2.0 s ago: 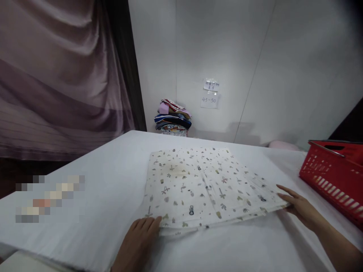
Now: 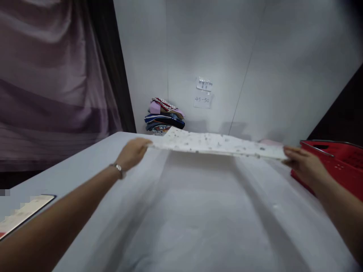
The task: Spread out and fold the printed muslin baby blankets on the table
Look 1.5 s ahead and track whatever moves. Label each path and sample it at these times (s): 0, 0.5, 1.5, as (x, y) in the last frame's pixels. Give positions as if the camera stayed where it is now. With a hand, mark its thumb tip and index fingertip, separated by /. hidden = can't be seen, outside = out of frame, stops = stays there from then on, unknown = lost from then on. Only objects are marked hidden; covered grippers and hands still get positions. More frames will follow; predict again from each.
white printed muslin blanket: (213, 145) (205, 181) (205, 183)
left hand: (147, 146)/(152, 144) (138, 204)/(146, 201) (179, 207)/(187, 206)
right hand: (283, 154)/(282, 150) (281, 219)/(280, 215) (239, 224)/(228, 214)

